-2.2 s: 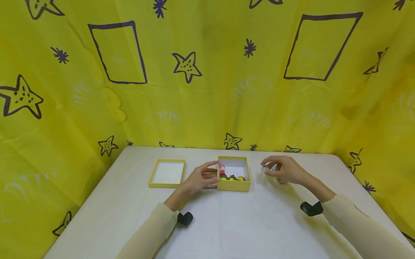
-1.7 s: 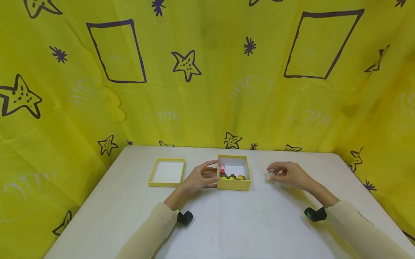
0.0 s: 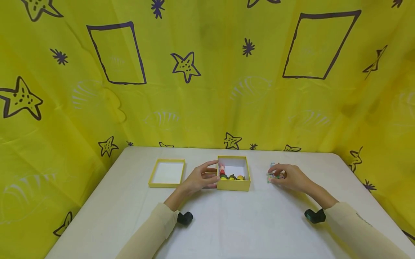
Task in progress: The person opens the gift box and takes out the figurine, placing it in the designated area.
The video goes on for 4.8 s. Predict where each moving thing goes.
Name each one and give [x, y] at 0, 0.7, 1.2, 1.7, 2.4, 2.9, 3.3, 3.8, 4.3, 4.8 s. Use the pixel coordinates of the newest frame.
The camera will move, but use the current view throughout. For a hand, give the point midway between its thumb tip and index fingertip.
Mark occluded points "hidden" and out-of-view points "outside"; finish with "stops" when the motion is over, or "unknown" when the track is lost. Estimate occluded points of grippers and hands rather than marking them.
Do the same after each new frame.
right hand: [273, 178] [275, 177] [276, 175] [273, 170] [260, 160] [254, 159] [246, 161] [236, 163] [228, 167] [224, 170]

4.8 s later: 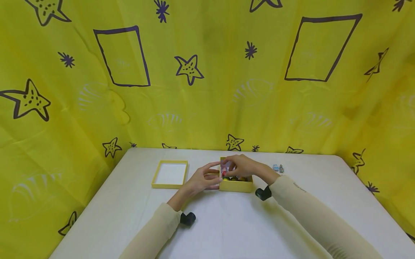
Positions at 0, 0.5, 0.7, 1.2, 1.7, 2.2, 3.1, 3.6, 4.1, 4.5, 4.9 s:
pink and red figurine: [224, 172] [224, 172] [224, 172] [224, 171] [224, 171] [225, 170] [229, 169] [235, 167] [246, 165] [256, 166] [271, 166]
right hand: [226, 171] [224, 171] [224, 172] [224, 172] [225, 172] [225, 172] [230, 170] [236, 168] [247, 166] [258, 167] [274, 168]

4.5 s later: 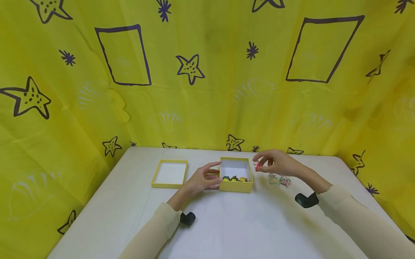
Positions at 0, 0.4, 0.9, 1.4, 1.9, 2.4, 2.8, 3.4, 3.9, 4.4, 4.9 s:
pink and red figurine: [257, 166] [271, 167] [283, 169] [290, 171] [294, 176] [295, 180] stops
right hand: [259, 167] [274, 169] [285, 170] [292, 172] [296, 176] [297, 180] [296, 182] [296, 181] [296, 181] [296, 180] [297, 177]

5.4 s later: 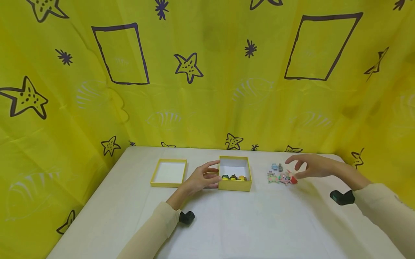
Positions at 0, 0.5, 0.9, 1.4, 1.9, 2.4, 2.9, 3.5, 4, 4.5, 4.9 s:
right hand: [294, 172] [286, 170] [278, 166] [268, 162] [256, 162] [244, 165] [240, 170] [241, 176] [243, 178] stops

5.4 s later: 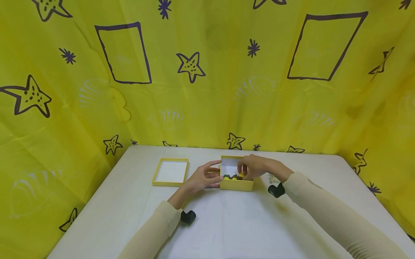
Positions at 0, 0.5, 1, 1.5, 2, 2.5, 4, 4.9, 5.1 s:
yellow and black figurine: [242, 176] [241, 169] [239, 161] [240, 159] [245, 159] [258, 161] [287, 176] [297, 187] [299, 188]
right hand: [245, 178] [244, 171] [242, 163] [243, 161] [248, 161] [261, 163] [290, 178] [300, 188] [302, 189]

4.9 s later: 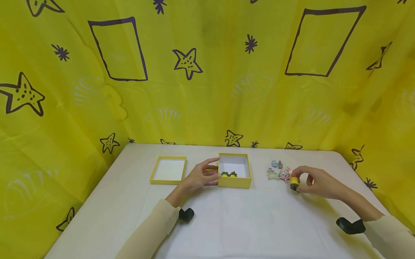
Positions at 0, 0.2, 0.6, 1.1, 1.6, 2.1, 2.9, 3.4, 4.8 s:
right hand: [298, 185] [299, 186] [301, 187] [300, 189] [300, 188] [299, 188] [299, 186] [294, 180] [267, 165]

